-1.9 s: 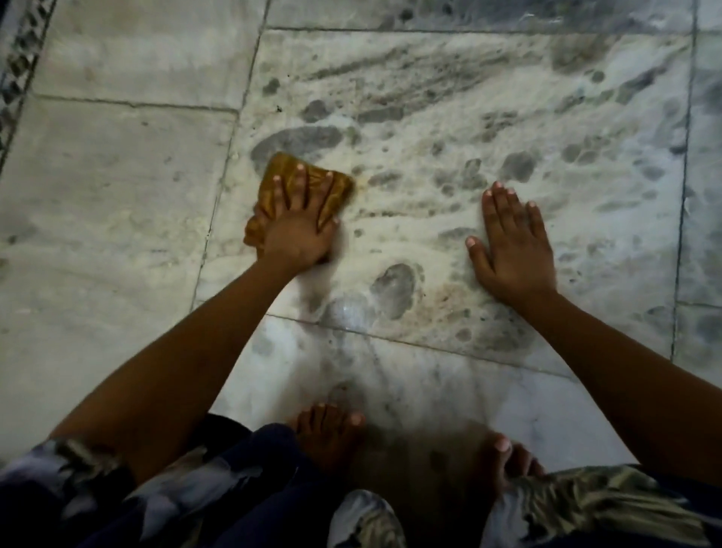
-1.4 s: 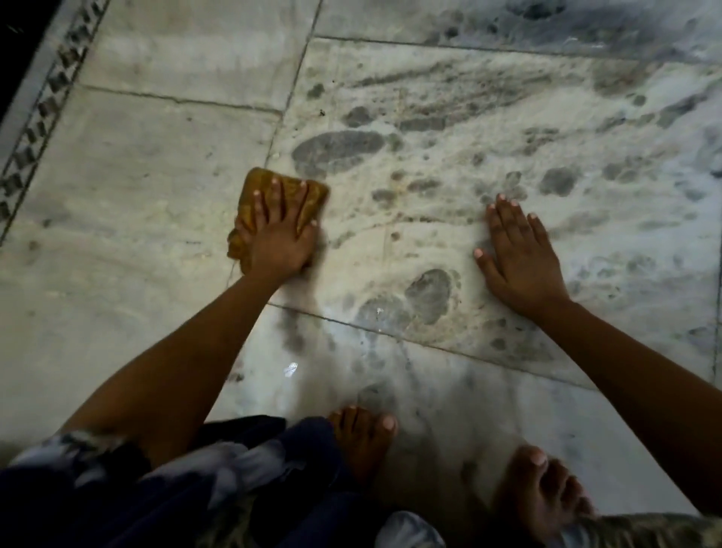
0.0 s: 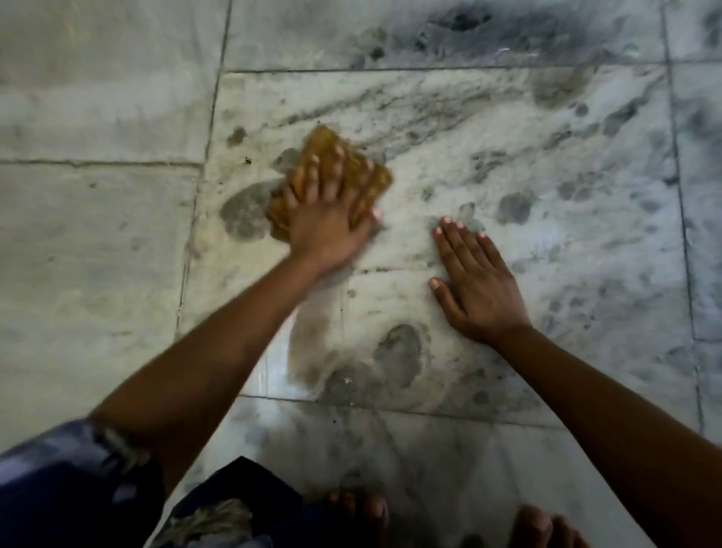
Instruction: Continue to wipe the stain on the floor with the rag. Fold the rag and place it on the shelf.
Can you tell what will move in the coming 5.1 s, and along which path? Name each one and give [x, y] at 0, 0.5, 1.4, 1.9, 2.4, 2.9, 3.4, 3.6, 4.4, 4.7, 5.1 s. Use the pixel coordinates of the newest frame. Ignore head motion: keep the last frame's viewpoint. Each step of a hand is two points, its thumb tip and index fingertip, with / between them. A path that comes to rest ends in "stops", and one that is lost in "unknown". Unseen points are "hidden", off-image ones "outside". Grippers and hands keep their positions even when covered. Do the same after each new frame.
mustard-brown patterned rag: [327, 184] [273, 182] [289, 228] [360, 333] [348, 254] [364, 137] hidden hidden hidden hidden hidden
left hand: [378, 207]/[364, 163] [321, 192]/[304, 151] [324, 249]/[327, 221] [344, 302]/[356, 286] [325, 208]/[346, 228] [343, 101]/[371, 110] unknown
right hand: [432, 275]/[441, 228] [432, 275]/[440, 227] [433, 276]/[441, 230] [456, 299]/[469, 241] [493, 246]/[501, 187] [434, 126]/[437, 88] unknown

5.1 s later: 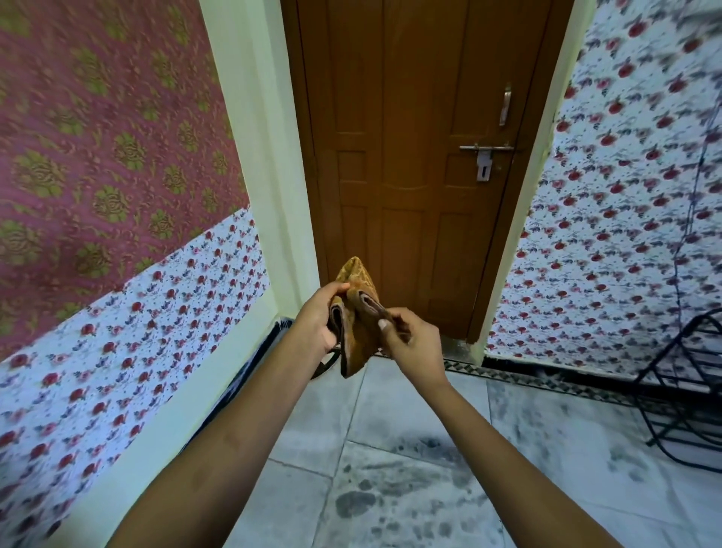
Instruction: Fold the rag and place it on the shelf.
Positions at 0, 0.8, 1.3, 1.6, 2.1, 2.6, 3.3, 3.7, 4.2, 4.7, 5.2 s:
mustard-brown patterned rag: [358, 316] [440, 365] [432, 340] [446, 363] [418, 343] [432, 328] [437, 339] [436, 368] [429, 349] [417, 339] [401, 343]
left hand: [355, 286]/[362, 296] [419, 316]/[418, 304] [421, 294]/[430, 299] [433, 297]/[445, 304] [371, 268]/[387, 271] [369, 252]/[377, 260] [438, 272]/[447, 266] [426, 303]/[431, 260] [436, 305]/[429, 278] [443, 267]/[447, 269] [358, 272]/[352, 272]
right hand: [382, 318]/[379, 311] [424, 305]/[422, 308] [457, 309]/[452, 310] [449, 305]/[446, 304] [473, 300]/[462, 304] [494, 295]/[485, 301] [430, 290]/[458, 261] [434, 286]/[468, 254] [434, 302]/[437, 294] [455, 324]/[451, 323] [482, 324]/[446, 337]

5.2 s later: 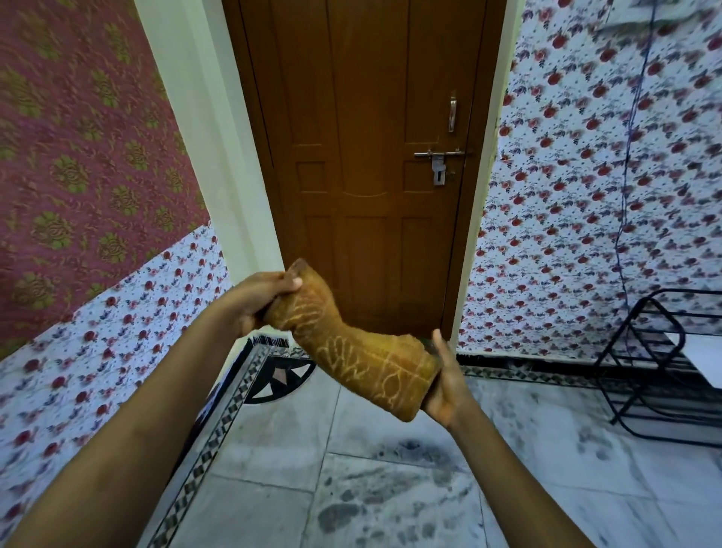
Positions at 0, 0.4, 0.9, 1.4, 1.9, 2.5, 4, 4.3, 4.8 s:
mustard-brown patterned rag: [352, 350] [336, 364] [325, 325] [317, 303] [303, 288] [270, 304] [319, 342] [331, 360] [327, 370]
left hand: [304, 284]/[301, 284] [276, 316]/[281, 311] [297, 254]/[311, 250] [293, 227]/[311, 228] [270, 209]/[284, 204] [222, 232]/[232, 232] [309, 301]/[318, 300] [330, 330]/[331, 317] [308, 349]/[304, 345]
right hand: [427, 325]/[396, 341] [395, 366]/[400, 365] [379, 366]/[388, 361] [368, 354]/[376, 354] [359, 327]/[342, 332] [330, 342]/[320, 346] [323, 306]/[329, 301] [338, 294]/[345, 296] [345, 342]/[353, 342]

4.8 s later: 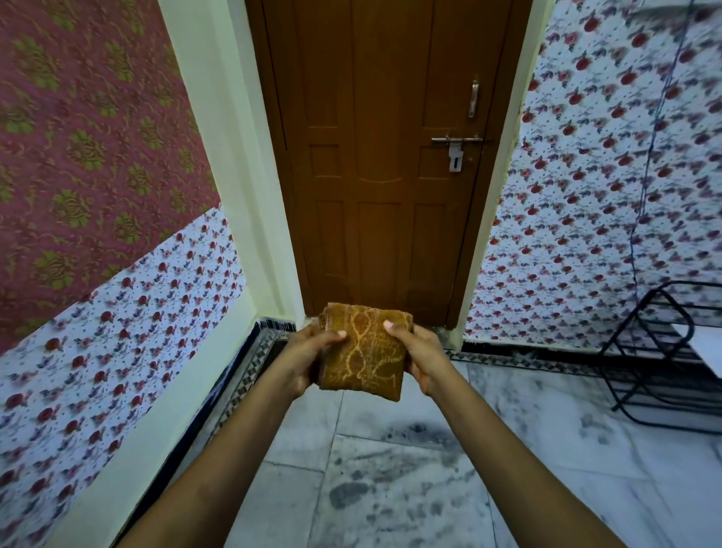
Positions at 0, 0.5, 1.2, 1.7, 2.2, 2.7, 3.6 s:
mustard-brown patterned rag: [363, 351] [478, 336] outside outside outside outside outside
left hand: [347, 331]/[340, 327] [460, 320]/[453, 314] [708, 299]/[697, 294] outside outside outside [715, 331]/[705, 333]
right hand: [382, 324]/[386, 325] [504, 324]/[502, 316] outside outside outside outside outside

